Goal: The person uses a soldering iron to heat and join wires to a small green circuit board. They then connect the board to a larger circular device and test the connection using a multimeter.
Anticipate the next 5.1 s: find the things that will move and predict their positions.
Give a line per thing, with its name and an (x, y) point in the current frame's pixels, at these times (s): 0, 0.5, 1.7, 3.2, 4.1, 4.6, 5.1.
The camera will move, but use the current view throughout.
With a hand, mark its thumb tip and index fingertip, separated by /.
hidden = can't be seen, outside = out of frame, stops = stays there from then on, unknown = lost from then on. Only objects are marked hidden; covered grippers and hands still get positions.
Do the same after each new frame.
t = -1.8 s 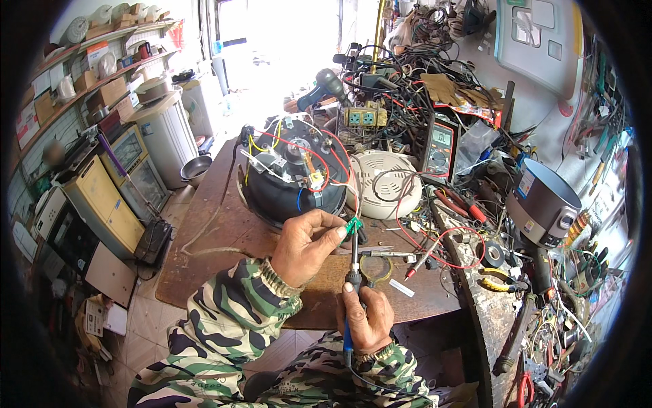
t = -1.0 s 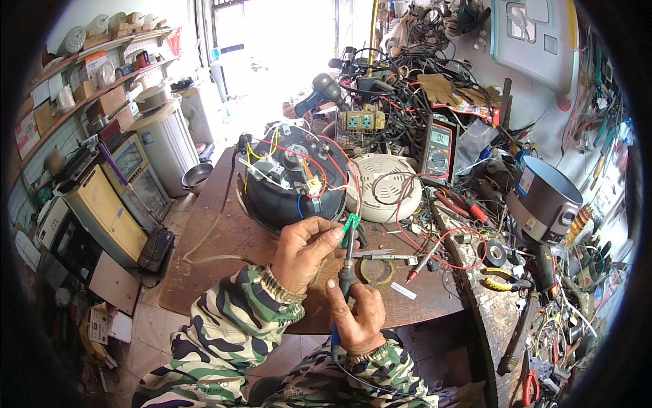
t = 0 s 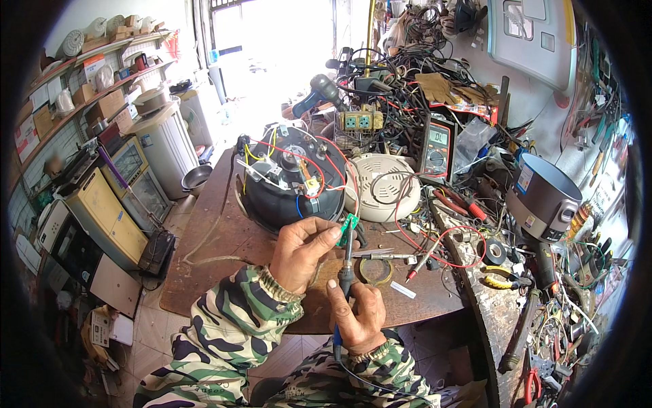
blue-handled soldering iron: (345, 282) (346, 282) (346, 278) (422, 257) (383, 239) (375, 232) (417, 243)
small green circuit board: (347, 227) (350, 226) (348, 225) (350, 242) (352, 236) (349, 239) (348, 231)
left hand: (332, 231)/(340, 231) (340, 235)/(345, 232) (340, 235)/(343, 231) (347, 250)/(348, 230) (349, 247)/(347, 228) (352, 243)/(348, 228) (343, 240)/(345, 221)
right hand: (340, 299)/(330, 282) (340, 297)/(336, 279) (340, 296)/(331, 278) (430, 260)/(424, 244) (370, 245)/(371, 219) (369, 244)/(364, 218) (419, 256)/(420, 223)

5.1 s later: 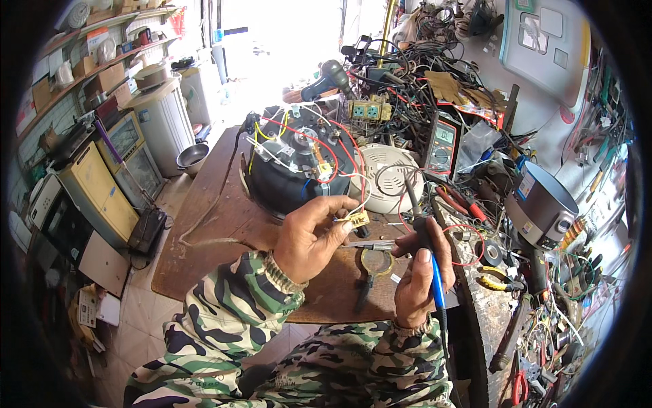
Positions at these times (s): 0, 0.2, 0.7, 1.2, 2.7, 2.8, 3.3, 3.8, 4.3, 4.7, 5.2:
blue-handled soldering iron: (425, 237) (425, 239) (389, 278) (389, 273) (398, 259) (396, 260) (393, 266) (387, 271) (383, 276) (401, 263) (397, 266)
left hand: (350, 228)/(354, 209) (352, 231)/(357, 213) (345, 221)/(345, 218) (345, 218)/(345, 218) (345, 220)/(349, 223) (345, 220)/(348, 223) (348, 221)/(349, 221) (347, 219)/(350, 219) (348, 220)/(351, 220) (349, 222)/(346, 219) (347, 221)/(345, 219)
right hand: (427, 250)/(428, 218) (433, 249)/(429, 218) (379, 291)/(397, 270) (387, 288)/(398, 265) (412, 264)/(399, 251) (411, 269)/(400, 253) (399, 276)/(397, 259) (386, 283)/(392, 264) (381, 286)/(389, 268) (418, 264)/(403, 251) (400, 277)/(400, 255)

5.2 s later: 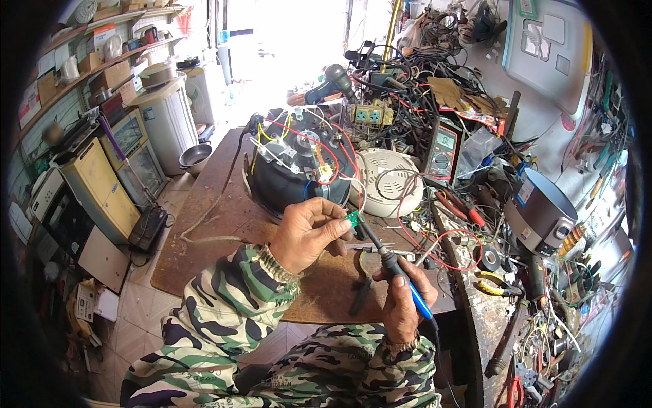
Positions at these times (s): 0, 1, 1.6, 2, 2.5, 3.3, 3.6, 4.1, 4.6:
right hand: (397, 279)/(398, 258) (388, 286)/(395, 262) (391, 285)/(398, 263) (389, 286)/(397, 262) (388, 286)/(395, 261) (385, 286)/(394, 263) (388, 287)/(396, 264) (382, 288)/(395, 272) (385, 289)/(396, 274)

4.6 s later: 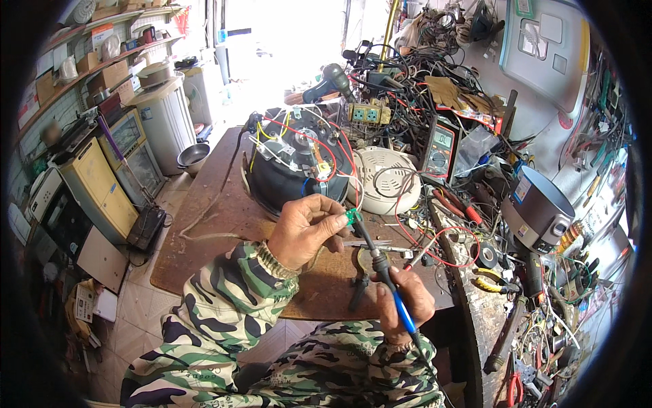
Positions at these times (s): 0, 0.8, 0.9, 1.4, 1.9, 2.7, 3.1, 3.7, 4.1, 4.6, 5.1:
blue-handled soldering iron: (384, 273) (391, 272) (390, 272) (402, 267) (406, 241) (413, 239) (392, 237) (388, 226) (374, 234) (376, 235) (366, 298)
small green circuit board: (351, 217) (353, 217) (353, 217) (354, 219) (355, 229) (353, 227) (361, 226) (360, 223) (357, 226) stops
right hand: (383, 285)/(393, 270) (390, 284)/(397, 268) (388, 285)/(397, 268) (414, 276)/(406, 264) (388, 249)/(398, 228) (389, 238)/(405, 222) (355, 243)/(389, 216) (362, 232)/(380, 215) (359, 235)/(365, 221) (358, 239)/(368, 221) (348, 315)/(369, 298)

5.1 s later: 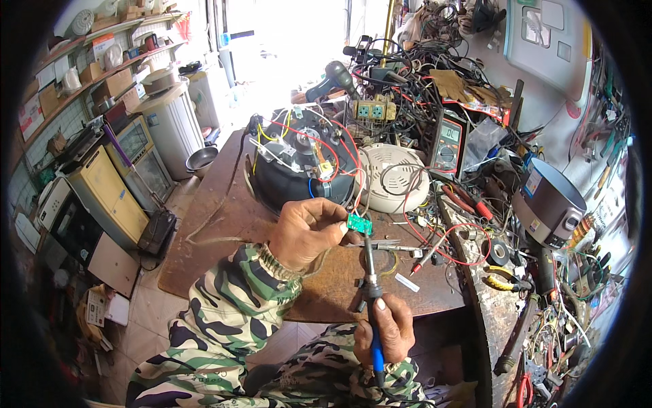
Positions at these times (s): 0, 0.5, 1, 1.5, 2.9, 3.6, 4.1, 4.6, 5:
blue-handled soldering iron: (374, 301) (360, 297) (359, 296) (403, 295) (424, 279) (419, 274) (419, 272) (413, 283) (419, 282)
small green circuit board: (360, 224) (361, 224) (360, 224) (346, 229) (348, 224) stops
left hand: (342, 227)/(349, 218) (346, 228)/(349, 219) (346, 228)/(348, 220) (341, 233)/(343, 225) (336, 255)/(338, 247) (335, 253)/(336, 245) (334, 246)/(333, 240) (325, 245)/(326, 242) (337, 249)/(337, 243)
right hand: (356, 318)/(375, 301) (346, 312)/(367, 293) (346, 310)/(364, 291) (389, 304)/(413, 286) (423, 283)/(430, 268) (418, 274)/(425, 263) (417, 274)/(425, 263) (409, 273)/(420, 262) (415, 274)/(427, 263)

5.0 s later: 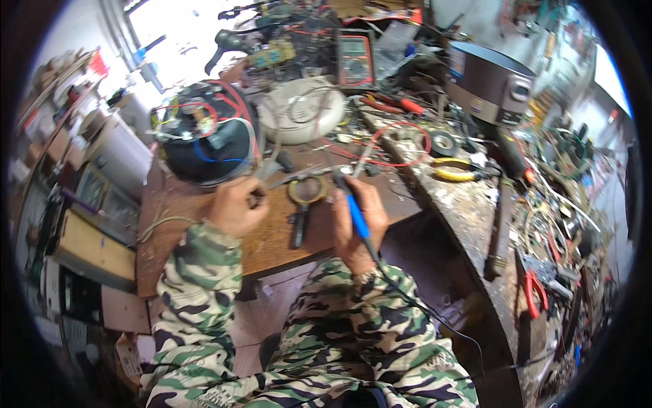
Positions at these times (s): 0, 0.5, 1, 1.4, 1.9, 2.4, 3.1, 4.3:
blue-handled soldering iron: (349, 200) (335, 199) (324, 196) (335, 210) (350, 196) (353, 198) (350, 198) (552, 287)
small green circuit board: (267, 169) (267, 169) (267, 169) (267, 169) (267, 169) (263, 170) (264, 166) (243, 167)
left hand: (263, 197)/(260, 192) (278, 252)/(284, 246) (354, 345)/(362, 334) (363, 346)/(370, 333) (257, 222)/(257, 214) (261, 186)/(244, 167) (263, 175)/(261, 163) (246, 173)/(251, 162)
right hand: (341, 193)/(349, 177) (327, 193)/(336, 179) (317, 193)/(332, 179) (323, 200)/(334, 181) (344, 196)/(348, 180) (349, 197)/(354, 183) (348, 200)/(353, 186) (539, 282)/(554, 266)

